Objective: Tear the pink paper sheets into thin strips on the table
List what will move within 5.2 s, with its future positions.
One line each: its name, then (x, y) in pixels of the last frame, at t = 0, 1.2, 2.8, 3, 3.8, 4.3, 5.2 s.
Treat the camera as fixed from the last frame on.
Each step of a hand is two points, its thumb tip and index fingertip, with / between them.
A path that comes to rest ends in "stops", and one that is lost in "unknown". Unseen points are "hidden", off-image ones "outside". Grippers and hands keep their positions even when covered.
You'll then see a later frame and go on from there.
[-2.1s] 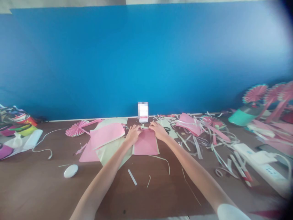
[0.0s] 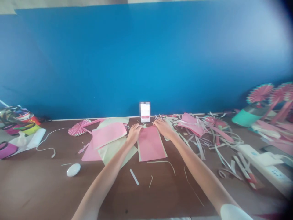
pink paper sheet with cream backing: (151, 143) (152, 144) (160, 148) (160, 147) (159, 145) (160, 146) (156, 145)
left hand: (142, 129)/(143, 130) (143, 130)/(146, 129) (149, 136)/(153, 130) unknown

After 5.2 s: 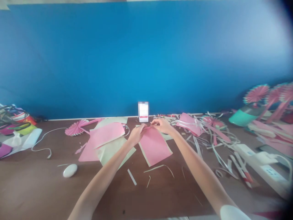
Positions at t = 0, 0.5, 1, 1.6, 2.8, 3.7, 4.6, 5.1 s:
pink paper sheet with cream backing: (154, 145) (149, 143) (150, 143) (149, 147) (153, 149) (153, 149) (153, 153) (154, 152)
left hand: (146, 129)/(148, 128) (138, 132)/(148, 125) (145, 128)/(145, 127) (146, 129)/(147, 131) (150, 132)/(151, 133) (149, 132)/(151, 134) (149, 132)/(149, 137) (148, 132)/(152, 132)
right hand: (152, 126)/(151, 127) (153, 125)/(152, 126) (153, 125)/(153, 125) (151, 127)/(149, 129) (151, 129)/(151, 132) stops

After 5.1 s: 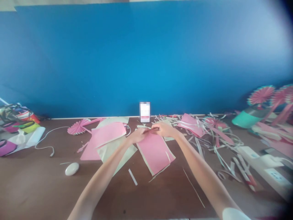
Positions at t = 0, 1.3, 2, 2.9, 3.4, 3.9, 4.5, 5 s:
left hand: (149, 132)/(153, 132) (150, 133)/(149, 137) (149, 134)/(145, 138) (149, 132)/(146, 133) (149, 133)/(148, 132) (150, 133)/(150, 135) (151, 133)/(148, 135) (149, 134)/(150, 136)

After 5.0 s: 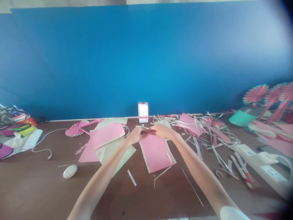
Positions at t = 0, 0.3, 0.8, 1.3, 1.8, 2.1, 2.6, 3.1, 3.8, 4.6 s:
pink paper sheet with cream backing: (156, 152) (157, 152) (157, 152) (158, 150) (158, 150) (157, 150) (155, 154) (156, 155) (151, 153) (153, 146)
left hand: (148, 134)/(149, 136) (149, 133)/(150, 135) (148, 133)/(148, 137) (145, 134)/(145, 136) (144, 135)/(143, 136) (144, 136)/(143, 137) (148, 134)/(148, 136) (149, 135)/(150, 136) (147, 132)/(149, 134) (149, 130)/(147, 130)
right hand: (151, 132)/(149, 134) (151, 132)/(151, 135) (153, 131)/(154, 134) (155, 129)/(159, 131) (159, 126)/(160, 129) (159, 126)/(160, 130) (155, 129)/(156, 132) (153, 132)/(151, 134) (152, 130)/(150, 131) (153, 124)/(151, 124)

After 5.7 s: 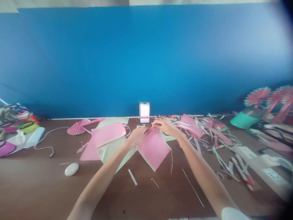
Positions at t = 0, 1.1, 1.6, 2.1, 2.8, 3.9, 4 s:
right hand: (154, 126)/(152, 128) (153, 129)/(152, 131) (154, 130)/(152, 131) (153, 130)/(152, 132) (154, 128)/(154, 129) (151, 131)/(153, 135) (152, 131)/(153, 134)

